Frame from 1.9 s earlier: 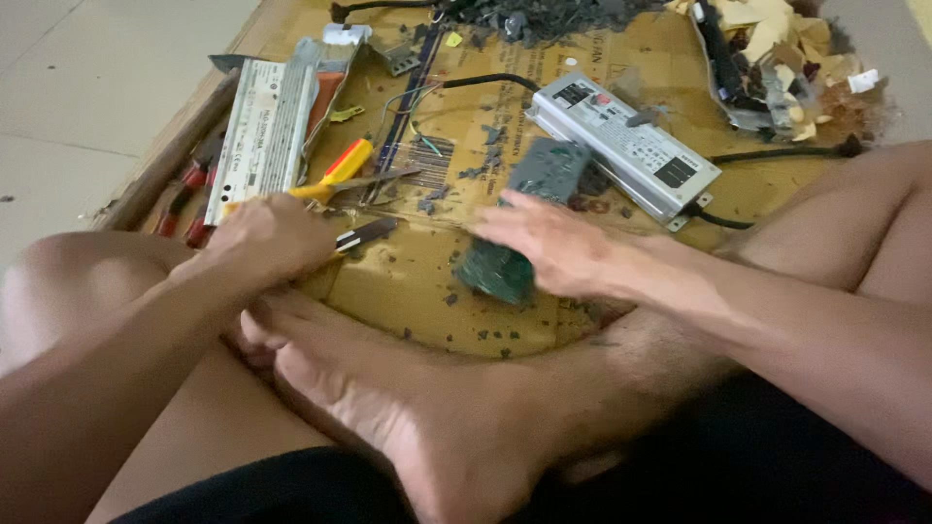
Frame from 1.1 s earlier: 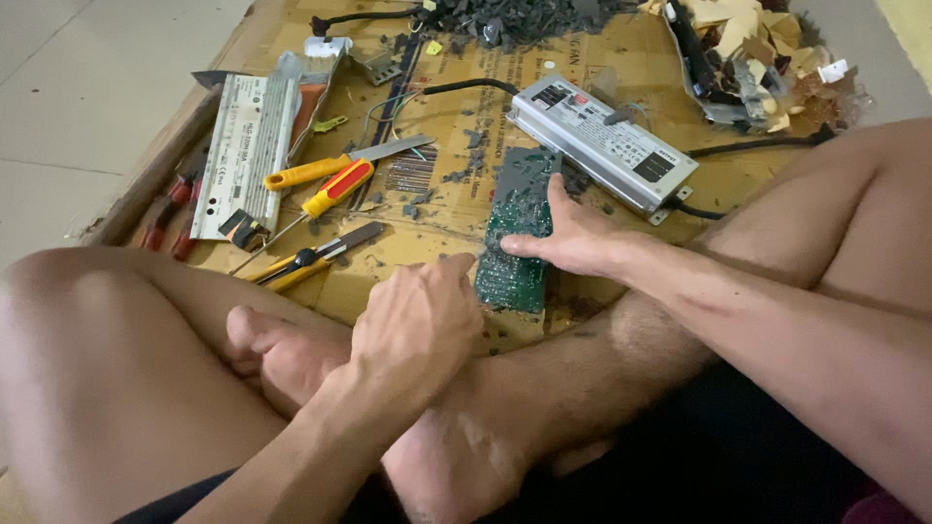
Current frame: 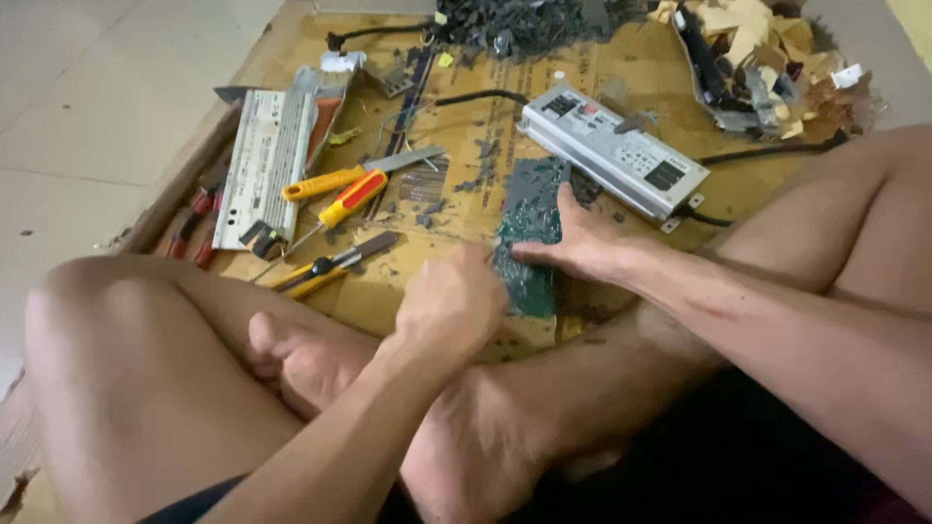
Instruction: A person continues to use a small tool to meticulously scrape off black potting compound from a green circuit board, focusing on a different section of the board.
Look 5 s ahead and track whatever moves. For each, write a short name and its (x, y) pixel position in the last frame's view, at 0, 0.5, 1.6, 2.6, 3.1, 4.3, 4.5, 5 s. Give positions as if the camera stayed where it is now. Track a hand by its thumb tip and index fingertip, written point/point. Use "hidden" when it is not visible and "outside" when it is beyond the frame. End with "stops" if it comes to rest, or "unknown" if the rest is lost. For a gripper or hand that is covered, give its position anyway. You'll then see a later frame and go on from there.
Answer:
left hand: (480, 274)/(490, 286) (486, 271)/(497, 264) (475, 274)/(483, 266) (491, 263)/(504, 263) (481, 246)/(493, 245) (489, 259)/(492, 263) (491, 263)/(486, 268) (486, 256)/(495, 256)
right hand: (495, 259)/(562, 185) (514, 256)/(561, 189) (516, 261)/(562, 186) (511, 267)/(555, 191) (493, 252)/(569, 210) (497, 280)/(560, 218) (493, 287)/(556, 214) (518, 277)/(561, 218)

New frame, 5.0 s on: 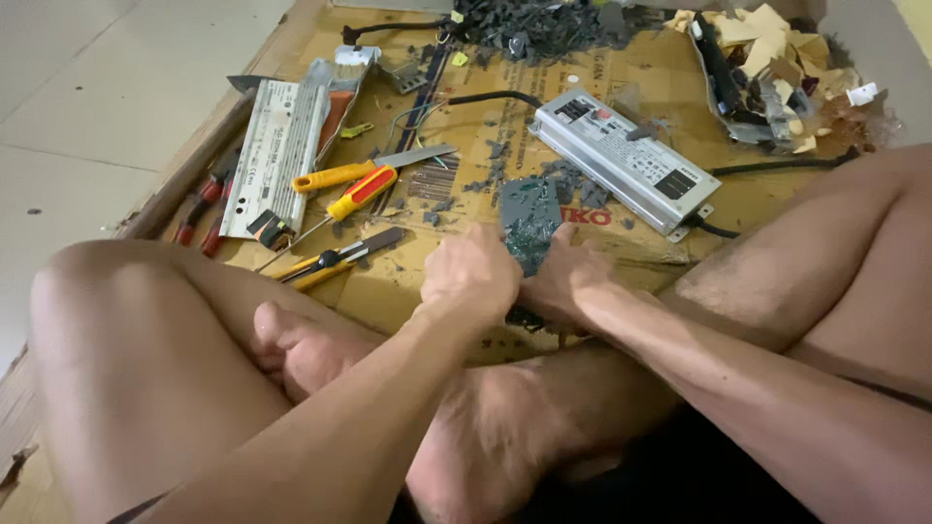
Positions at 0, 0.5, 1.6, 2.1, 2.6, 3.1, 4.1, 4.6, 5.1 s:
left hand: (493, 257)/(502, 257) (498, 263)/(509, 256) (488, 253)/(498, 257) (480, 258)/(489, 256) (495, 283)/(493, 283) (490, 264)/(500, 261) (501, 241)/(510, 238) (506, 234)/(503, 244) (503, 243)/(509, 246)
right hand: (522, 279)/(569, 222) (552, 264)/(576, 229) (492, 272)/(570, 221) (559, 223)/(587, 243) (502, 247)/(567, 237) (496, 292)/(567, 222) (511, 286)/(574, 225) (505, 279)/(561, 222) (546, 268)/(564, 225)

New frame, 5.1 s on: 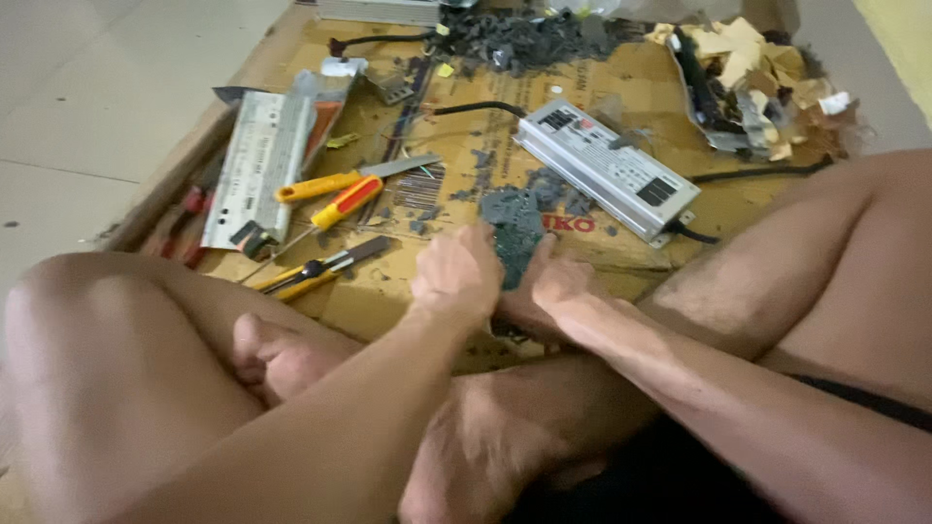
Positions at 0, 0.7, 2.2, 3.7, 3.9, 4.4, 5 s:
green circuit board with potting compound: (514, 258) (518, 263) (517, 270) (520, 267) (520, 266) (518, 279) (512, 255)
small thin metal scraping tool: hidden hidden (478, 262) (485, 259) (462, 247) (465, 259) (468, 255)
left hand: (490, 251)/(496, 254) (486, 226)/(489, 235) (464, 273)/(480, 279) (469, 273)/(485, 268) (452, 261)/(465, 256) (450, 267)/(466, 265) (458, 268)/(471, 277)
right hand: (534, 275)/(551, 232) (480, 292)/(557, 234) (546, 273)/(538, 258) (536, 288)/(535, 251) (527, 296)/(536, 251) (482, 256)/(508, 233) (530, 258)/(525, 256)

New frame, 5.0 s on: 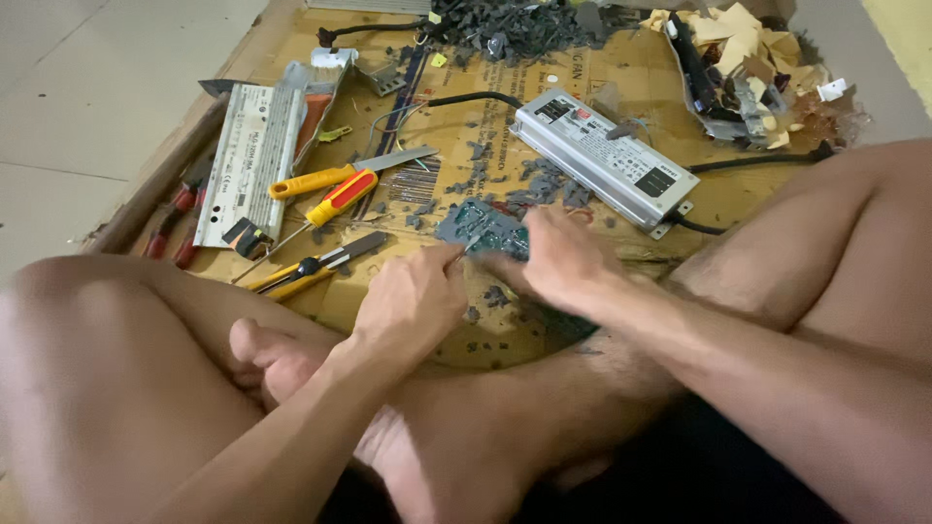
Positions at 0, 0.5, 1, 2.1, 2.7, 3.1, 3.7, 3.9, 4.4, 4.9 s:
left hand: (455, 265)/(468, 274) (451, 270)/(457, 279) (455, 257)/(466, 245) (441, 258)/(450, 262) (460, 285)/(460, 252) (452, 254)/(459, 260) (457, 248)/(469, 249) (460, 244)/(467, 255) (460, 261)/(454, 251) (458, 256)/(460, 256)
right hand: (528, 253)/(523, 251) (505, 293)/(532, 246) (490, 300)/(523, 234) (532, 259)/(526, 242) (539, 269)/(532, 243) (527, 259)/(525, 242) (515, 263)/(529, 247) (504, 281)/(530, 233) (516, 271)/(538, 242) (531, 267)/(541, 240)

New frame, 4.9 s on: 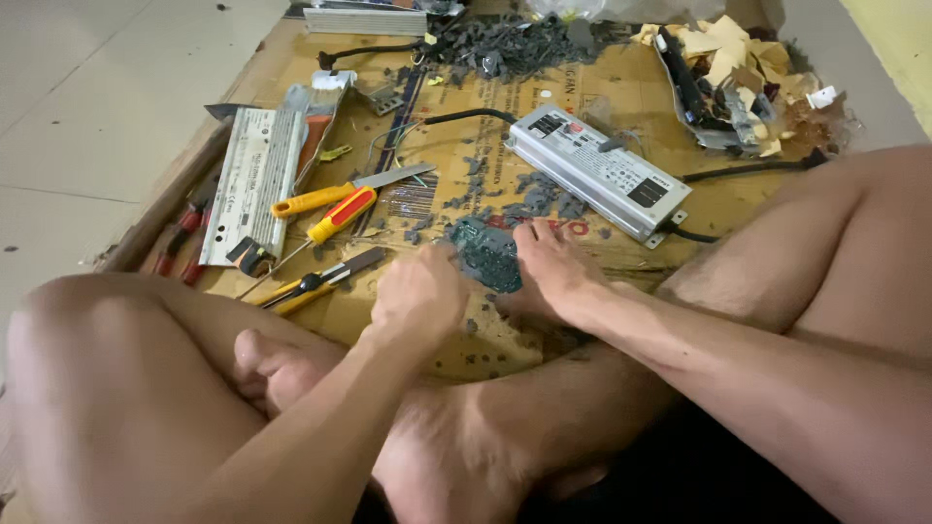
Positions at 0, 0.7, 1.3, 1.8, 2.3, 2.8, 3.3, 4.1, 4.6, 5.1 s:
small thin metal scraping tool: hidden (437, 267) hidden hidden hidden (436, 260) (439, 258) (443, 255) (444, 249) (438, 256)
left hand: (451, 271)/(454, 270) (431, 292)/(434, 297) (443, 281)/(441, 287) (432, 273)/(419, 286) (418, 273)/(409, 273) (432, 277)/(433, 291) (428, 280)/(427, 288) (436, 270)/(444, 285) (438, 261)/(445, 263) (435, 263)/(435, 265)
right hand: (525, 280)/(535, 253) (519, 260)/(520, 261) (498, 302)/(523, 255) (489, 312)/(521, 253) (485, 307)/(519, 248) (508, 288)/(530, 253) (516, 282)/(521, 250) (526, 272)/(524, 252) (536, 276)/(528, 255) (517, 287)/(526, 248)

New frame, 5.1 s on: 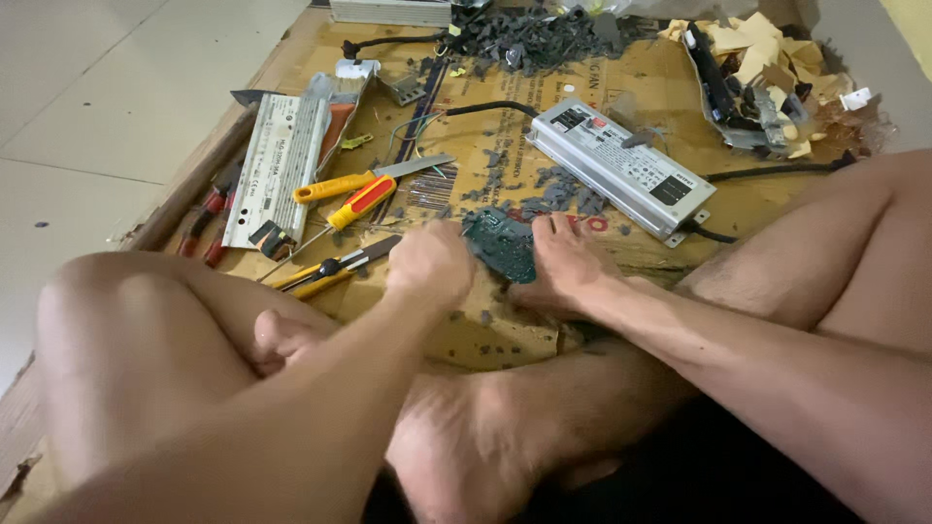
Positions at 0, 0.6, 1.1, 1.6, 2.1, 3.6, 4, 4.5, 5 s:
green circuit board with potting compound: (520, 256) (523, 262) (543, 258) (548, 261) (552, 260) (547, 263) stops
small thin metal scraping tool: (458, 245) (450, 253) (439, 271) (445, 268) (451, 265) (458, 258) (456, 256) (453, 254) (455, 248)
left hand: (453, 252)/(453, 254) (446, 273)/(450, 277) (425, 287)/(442, 285) (451, 282)/(443, 289) (445, 275)/(457, 272) (444, 270)/(454, 266) (441, 270)/(453, 274) (438, 267)/(452, 277) (446, 268)/(451, 265)
right hand: (534, 280)/(545, 242) (528, 300)/(540, 255) (450, 258)/(474, 230) (496, 246)/(494, 237) (498, 239)/(503, 229) (496, 303)/(509, 243) (501, 299)/(512, 245) (538, 269)/(507, 237) (518, 284)/(500, 238)

